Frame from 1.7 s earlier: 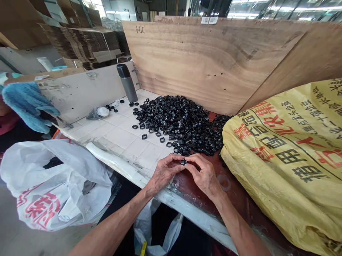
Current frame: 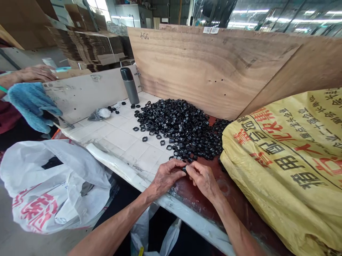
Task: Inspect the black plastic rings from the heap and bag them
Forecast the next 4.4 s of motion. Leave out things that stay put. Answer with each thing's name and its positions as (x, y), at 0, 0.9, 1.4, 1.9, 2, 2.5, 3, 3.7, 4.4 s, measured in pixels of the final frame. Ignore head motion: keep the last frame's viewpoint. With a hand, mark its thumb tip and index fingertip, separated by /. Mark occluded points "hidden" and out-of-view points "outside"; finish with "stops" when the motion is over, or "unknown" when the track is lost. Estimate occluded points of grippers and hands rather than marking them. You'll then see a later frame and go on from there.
black plastic ring: (184, 169) (187, 179) (180, 191) stops
left hand: (188, 173)/(186, 165) (185, 181)/(189, 178) (182, 167)/(185, 162) (184, 170)/(186, 166) (183, 171)/(186, 165) (184, 169)/(187, 162) (186, 169)/(184, 161) (186, 171)/(185, 164) (186, 170)/(186, 163)
right hand: (188, 166)/(190, 175) (188, 171)/(192, 178) (193, 166)/(191, 161) (194, 167)/(193, 164) (191, 167)/(190, 164) (188, 168)/(189, 164) (192, 166)/(194, 164) (189, 167)/(189, 163) (189, 166)/(188, 168)

